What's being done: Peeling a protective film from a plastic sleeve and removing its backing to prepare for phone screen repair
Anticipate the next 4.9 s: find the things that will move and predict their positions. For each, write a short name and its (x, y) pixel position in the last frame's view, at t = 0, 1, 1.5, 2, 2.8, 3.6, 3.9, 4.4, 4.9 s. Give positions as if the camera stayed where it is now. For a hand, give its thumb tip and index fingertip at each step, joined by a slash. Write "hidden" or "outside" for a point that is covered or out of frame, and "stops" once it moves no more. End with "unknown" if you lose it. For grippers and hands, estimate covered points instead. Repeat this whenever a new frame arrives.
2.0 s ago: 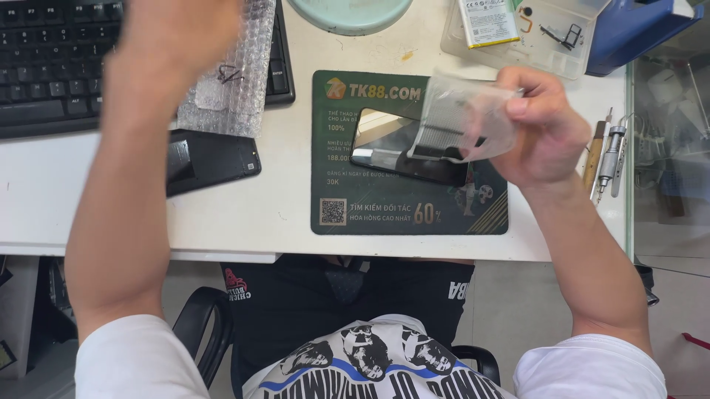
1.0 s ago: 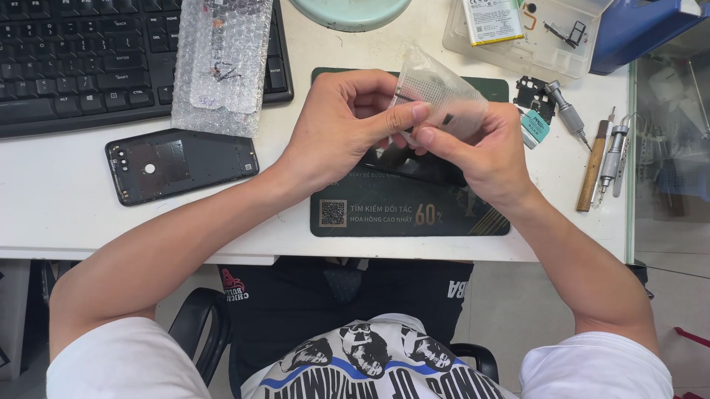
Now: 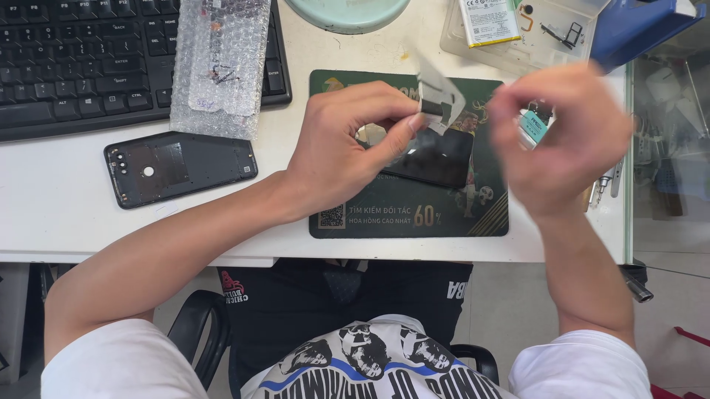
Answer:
clear plastic sleeve with black strip: (437, 92) (411, 104) (406, 112) (408, 103) (401, 114) (407, 116) (409, 119) (411, 122) (406, 125)
left hand: (422, 117)/(423, 124) (418, 140)/(422, 141) (421, 149)/(422, 148) (415, 141)/(419, 140) (421, 147)/(424, 144) (421, 149)/(424, 153) (419, 152)/(426, 160) (420, 148)/(425, 152) (424, 152)/(429, 156)
right hand: (502, 91)/(506, 101) (445, 124)/(438, 130) (438, 127)/(440, 136) (445, 124)/(437, 135) (435, 131)/(439, 131) (439, 131)/(441, 144) (440, 142)/(444, 150) (431, 154)/(443, 125) (441, 135)/(444, 137)

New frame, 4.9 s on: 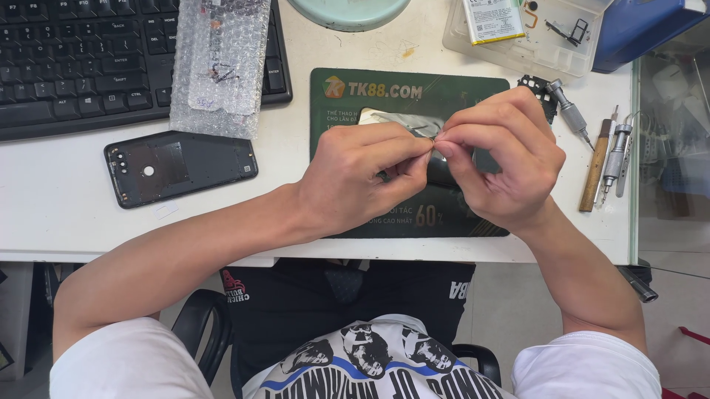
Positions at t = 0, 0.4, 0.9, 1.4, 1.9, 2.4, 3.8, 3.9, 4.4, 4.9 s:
clear plastic sleeve with black strip: (408, 125) (403, 124) (405, 121) (412, 119) (425, 102) (440, 95) (426, 129) (425, 129) (430, 134) (428, 145)
left hand: (427, 152)/(432, 156) (420, 146)/(421, 154) (426, 153)/(422, 160) (426, 158)/(427, 168) (430, 158)/(437, 154) (434, 139)/(431, 143) (437, 163)/(427, 182) (437, 165)/(428, 183) (440, 174)/(439, 182) (442, 181)/(433, 190)
right hand: (444, 135)/(448, 137) (451, 140)/(458, 122) (445, 136)/(438, 145) (441, 143)/(447, 152) (449, 133)/(456, 140) (441, 133)/(451, 143) (444, 173)/(450, 178) (444, 174)/(450, 180) (455, 198)/(455, 169) (452, 183)/(450, 185)

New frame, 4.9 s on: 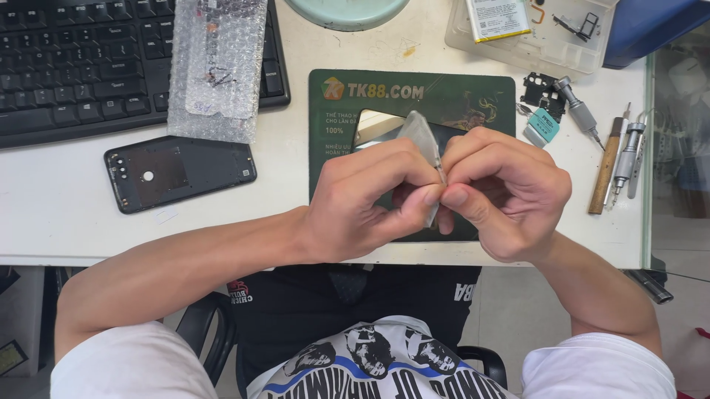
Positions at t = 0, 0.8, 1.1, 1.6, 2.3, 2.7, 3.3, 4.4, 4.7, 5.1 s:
clear plastic sleeve with black strip: (425, 150) (447, 141) (439, 126) (441, 116) (453, 143) (329, 12) (335, 26) (420, 69) (408, 82) (405, 80)
left hand: (439, 188)/(430, 197) (436, 185)/(439, 205) (459, 185)/(413, 186) (438, 152)/(428, 173) (429, 154)/(416, 165) outside/(313, 17) (309, 10)/(323, 29) (398, 93)/(371, 74) (417, 121)/(414, 115) (411, 112)/(414, 104)
right hand: (450, 189)/(449, 190) (478, 173)/(476, 176) (445, 168)/(446, 172) (455, 161)/(458, 167) (566, 87)/(588, 103) (410, 109)/(422, 95) (346, 77)/(329, 69) (445, 94)/(441, 100) (443, 96)/(434, 114) (440, 90)/(449, 71)

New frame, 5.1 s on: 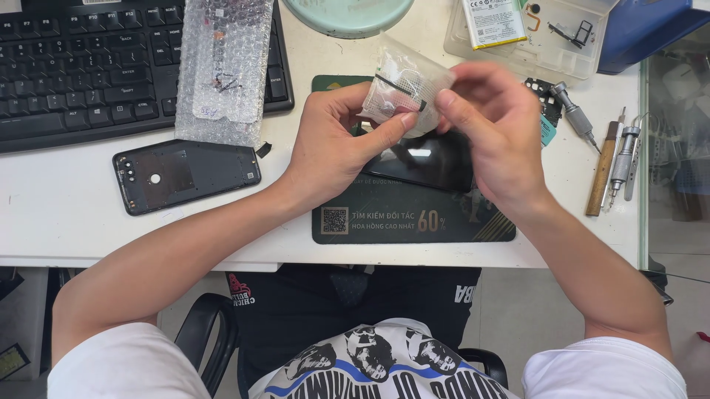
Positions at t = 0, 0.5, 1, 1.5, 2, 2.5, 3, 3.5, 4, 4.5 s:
clear plastic sleeve with black strip: (406, 86) (393, 106) (396, 111) (402, 112) (402, 110) (418, 116) (422, 119) (432, 95) (434, 94) (439, 98)
left hand: (412, 117)/(416, 110) (414, 120)/(418, 120) (413, 130)/(408, 135) (414, 138)/(395, 154) (412, 134)/(410, 139) (420, 143)/(416, 149) (425, 150)/(424, 146) (394, 123)/(362, 101) (419, 129)/(418, 123) (415, 124)/(418, 122)
right hand: (441, 96)/(449, 77) (426, 114)/(427, 117) (436, 113)/(429, 125) (436, 126)/(432, 135) (441, 113)/(440, 119) (444, 135)/(423, 108) (449, 137)/(423, 106) (447, 118)/(452, 88) (446, 124)/(449, 112) (444, 127)/(444, 119)

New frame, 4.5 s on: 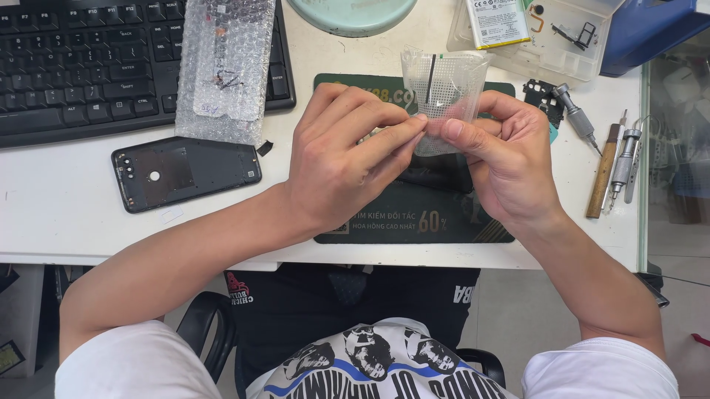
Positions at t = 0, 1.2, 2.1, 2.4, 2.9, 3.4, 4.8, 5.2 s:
clear plastic sleeve with black strip: (442, 98) (441, 99) (440, 99) (433, 101) (432, 103) (428, 114) (439, 123) (441, 120)
left hand: (418, 123)/(421, 121) (418, 121)/(417, 122) (410, 115)/(406, 129) (403, 116)/(394, 140) (402, 116)/(394, 133) (404, 95)/(390, 34) (416, 122)/(414, 122) (413, 120)/(415, 116)

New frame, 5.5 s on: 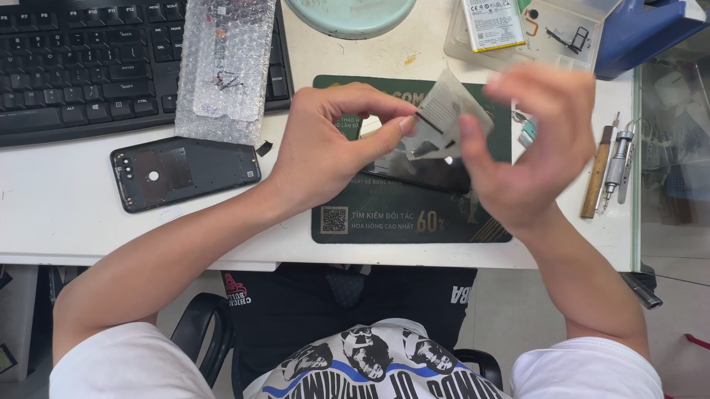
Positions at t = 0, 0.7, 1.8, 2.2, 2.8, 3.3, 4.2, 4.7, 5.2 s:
clear plastic sleeve with black strip: (444, 117) (423, 134) (421, 130) (417, 137) (417, 149) (413, 143) (410, 136) (413, 135) (414, 144)
left hand: (411, 120)/(417, 114) (421, 145)/(430, 141) (423, 150)/(427, 147) (425, 152)/(424, 157) (425, 138)/(427, 150) (422, 138)/(426, 148) (421, 142)/(422, 152) (424, 148)/(425, 152) (423, 150)/(427, 157)
right hand: (469, 110)/(494, 89) (442, 126)/(434, 132) (436, 132)/(433, 138) (446, 135)/(435, 148) (434, 136)/(437, 132) (432, 134)/(438, 133) (433, 136)/(438, 135) (441, 137)/(439, 138) (436, 143)/(438, 145)

